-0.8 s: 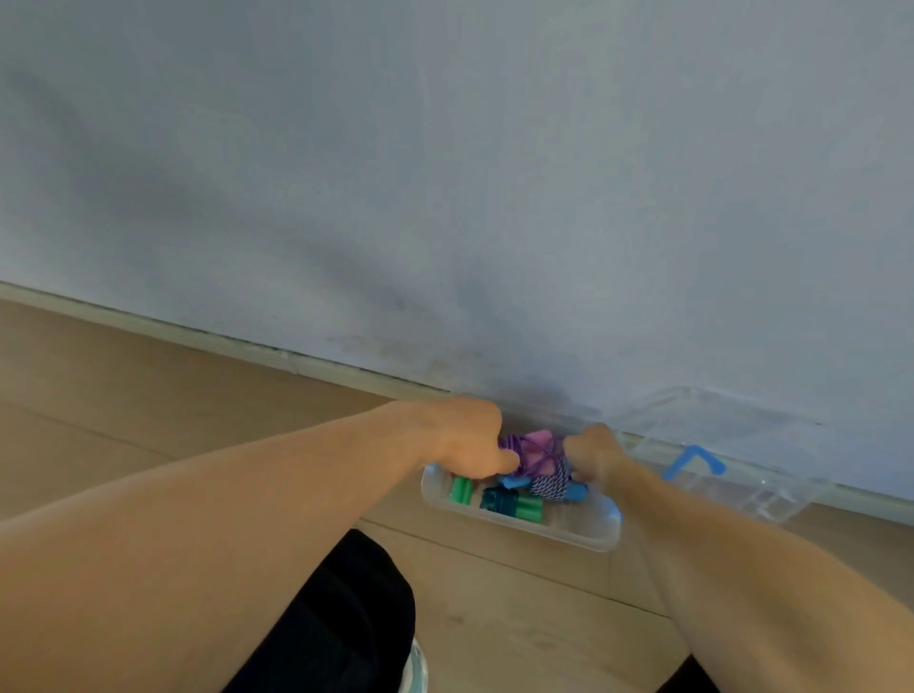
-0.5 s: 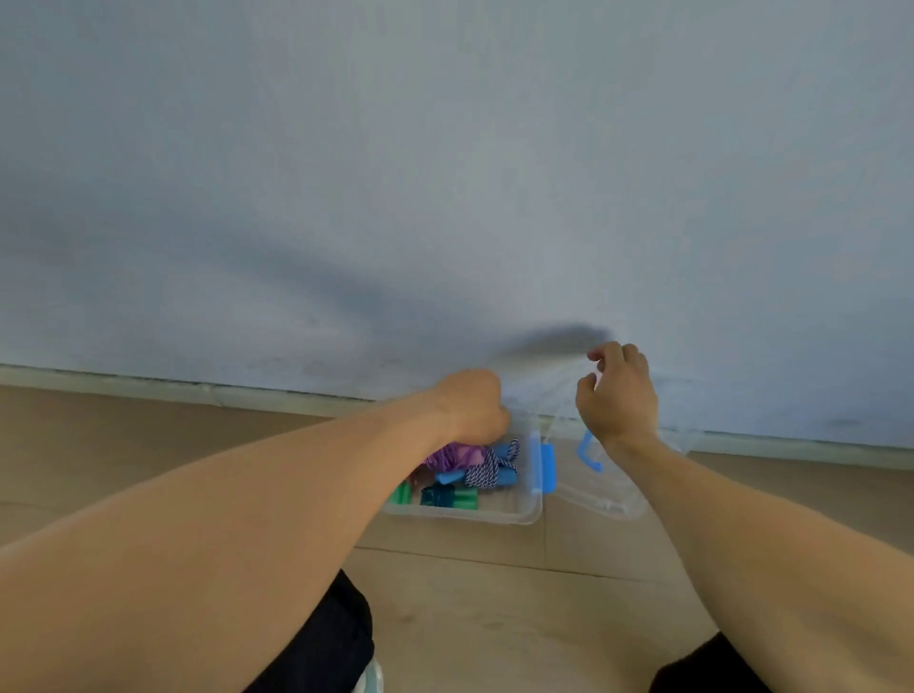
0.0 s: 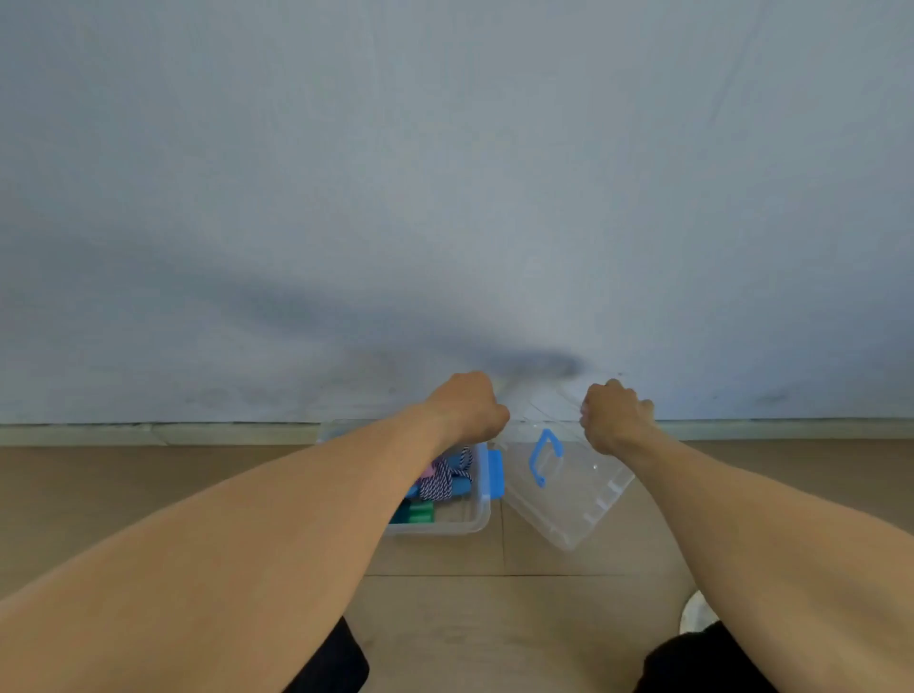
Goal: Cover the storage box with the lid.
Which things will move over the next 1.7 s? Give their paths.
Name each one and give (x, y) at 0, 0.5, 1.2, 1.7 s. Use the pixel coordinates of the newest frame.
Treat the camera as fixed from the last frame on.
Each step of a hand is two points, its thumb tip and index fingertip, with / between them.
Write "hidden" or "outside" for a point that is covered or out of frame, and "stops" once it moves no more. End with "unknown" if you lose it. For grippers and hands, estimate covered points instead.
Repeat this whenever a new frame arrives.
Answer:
clear plastic lid with blue handle: (557, 460) (570, 401) (477, 398) (395, 469)
left hand: (493, 410)/(479, 420) (466, 359)/(440, 380) (391, 411)/(384, 424) (304, 492)/(300, 506)
right hand: (594, 415)/(593, 411) (680, 386)/(667, 376) (607, 355)/(583, 356) (485, 447)/(488, 435)

